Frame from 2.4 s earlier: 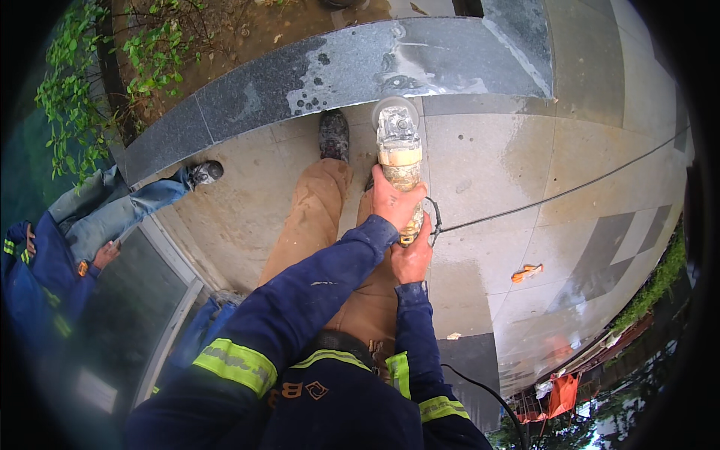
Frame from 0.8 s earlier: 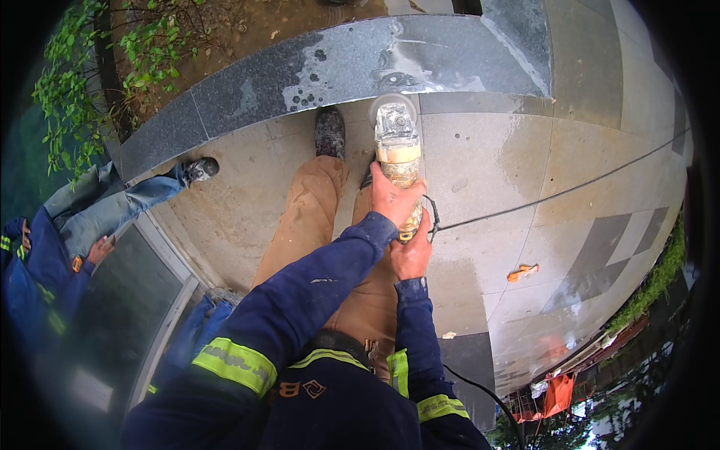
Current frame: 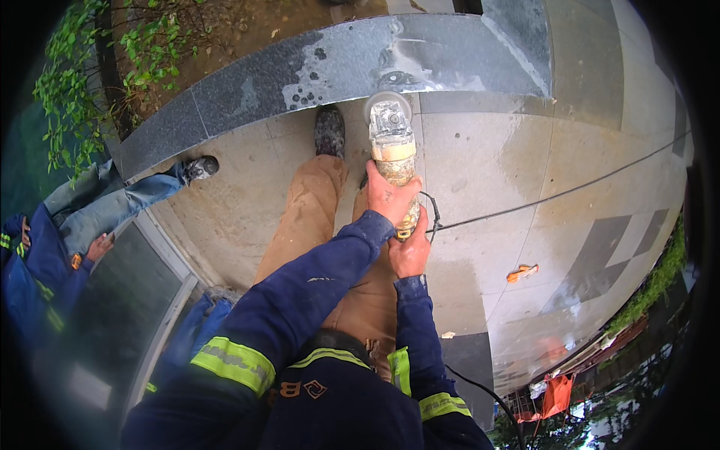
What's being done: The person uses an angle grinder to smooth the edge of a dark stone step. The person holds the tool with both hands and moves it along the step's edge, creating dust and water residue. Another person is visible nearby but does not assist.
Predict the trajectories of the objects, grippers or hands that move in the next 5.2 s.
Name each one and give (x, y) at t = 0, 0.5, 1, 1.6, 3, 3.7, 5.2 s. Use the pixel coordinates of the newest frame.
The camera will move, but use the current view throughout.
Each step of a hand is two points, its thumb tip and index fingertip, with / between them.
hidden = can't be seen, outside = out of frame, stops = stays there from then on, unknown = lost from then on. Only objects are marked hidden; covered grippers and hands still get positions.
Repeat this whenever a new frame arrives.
dusty yellow corded angle grinder: (395, 162) (402, 160) (409, 163) (419, 157) (419, 163) (423, 161) (418, 158)
left hand: (418, 180)/(390, 164) (423, 180)/(392, 162) (430, 179)/(398, 162) (439, 177)/(407, 158) stops
right hand: (393, 234)/(423, 205) (395, 234)/(426, 206) (397, 234)/(429, 207) (406, 230)/(440, 204) stops

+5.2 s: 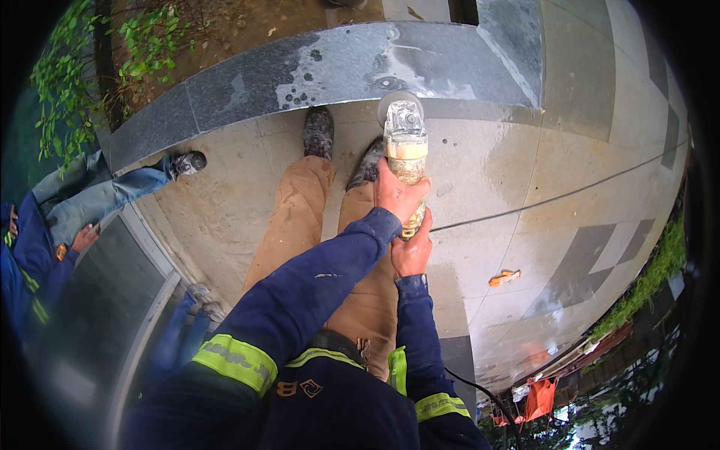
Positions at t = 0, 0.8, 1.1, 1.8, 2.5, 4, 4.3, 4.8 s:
dusty yellow corded angle grinder: (406, 161) (410, 163) (411, 165) (419, 158) stops

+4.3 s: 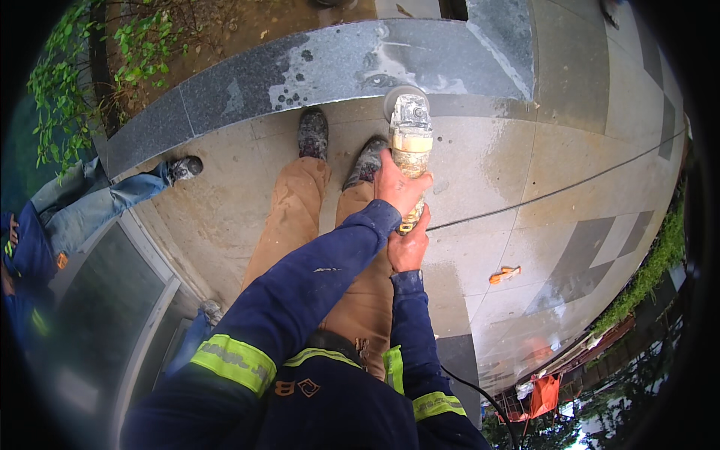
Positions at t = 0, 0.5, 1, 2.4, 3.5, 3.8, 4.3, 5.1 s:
dusty yellow corded angle grinder: (411, 155) (411, 157) (414, 156) (376, 186) (402, 138) (482, 238) (430, 194) (403, 106)
left hand: (427, 176)/(397, 157) (428, 176)/(398, 156) (430, 176)/(399, 156) (403, 220)/(371, 179) (474, 220)/(407, 32) (501, 291)/(479, 151) (437, 225)/(414, 179) (362, 238)/(363, 233)
right hand: (390, 228)/(424, 204) (392, 226)/(424, 203) (390, 227)/(424, 204) (368, 273)/(411, 245) outside (411, 399)/(518, 381) (390, 284)/(436, 243) (380, 184)/(408, 148)

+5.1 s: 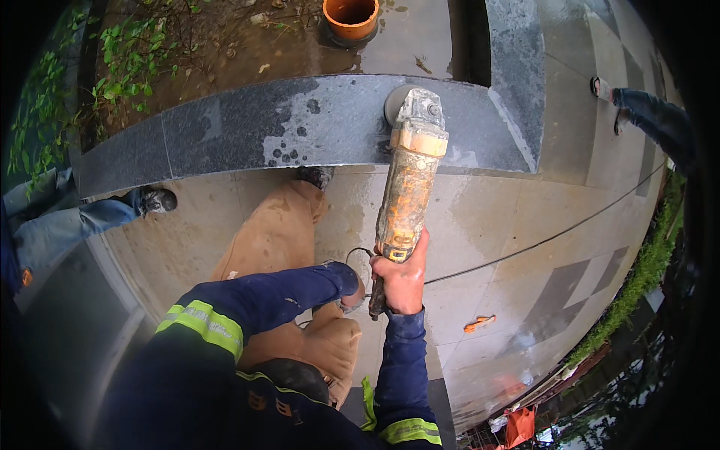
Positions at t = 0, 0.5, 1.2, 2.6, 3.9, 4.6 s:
dusty yellow corded angle grinder: (409, 175) (421, 177) (411, 171) (407, 166) (417, 167) (425, 171)
left hand: (344, 301)/(345, 294) (337, 307)/(339, 297) (332, 316)/(334, 310) (436, 182)/(385, 118) (435, 177)/(394, 114) (440, 180)/(403, 115)
right hand: (377, 260)/(409, 222) (386, 260)/(415, 225) (379, 256)/(409, 219) (375, 243)/(409, 208) (386, 245)/(418, 214) (390, 249)/(423, 215)

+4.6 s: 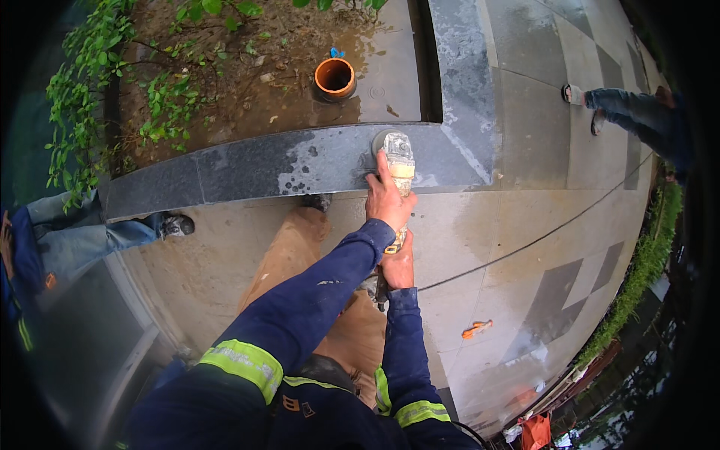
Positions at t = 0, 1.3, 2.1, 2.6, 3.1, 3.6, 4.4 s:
dusty yellow corded angle grinder: (396, 191) (386, 194) (377, 189) (377, 192) (386, 189) (386, 187) (383, 197)
left hand: (408, 197)/(376, 152) (399, 199)/(362, 157) (392, 194)/(353, 153) (390, 195)/(351, 155) (398, 194)/(361, 153) (402, 192)/(365, 149) (398, 203)/(360, 163)
right hand: (374, 252)/(400, 225) (368, 257)/(392, 230) (361, 257)/(385, 227) (361, 257)/(387, 228) (367, 256)/(391, 228) (368, 254)/(392, 227) (366, 263)/(392, 233)

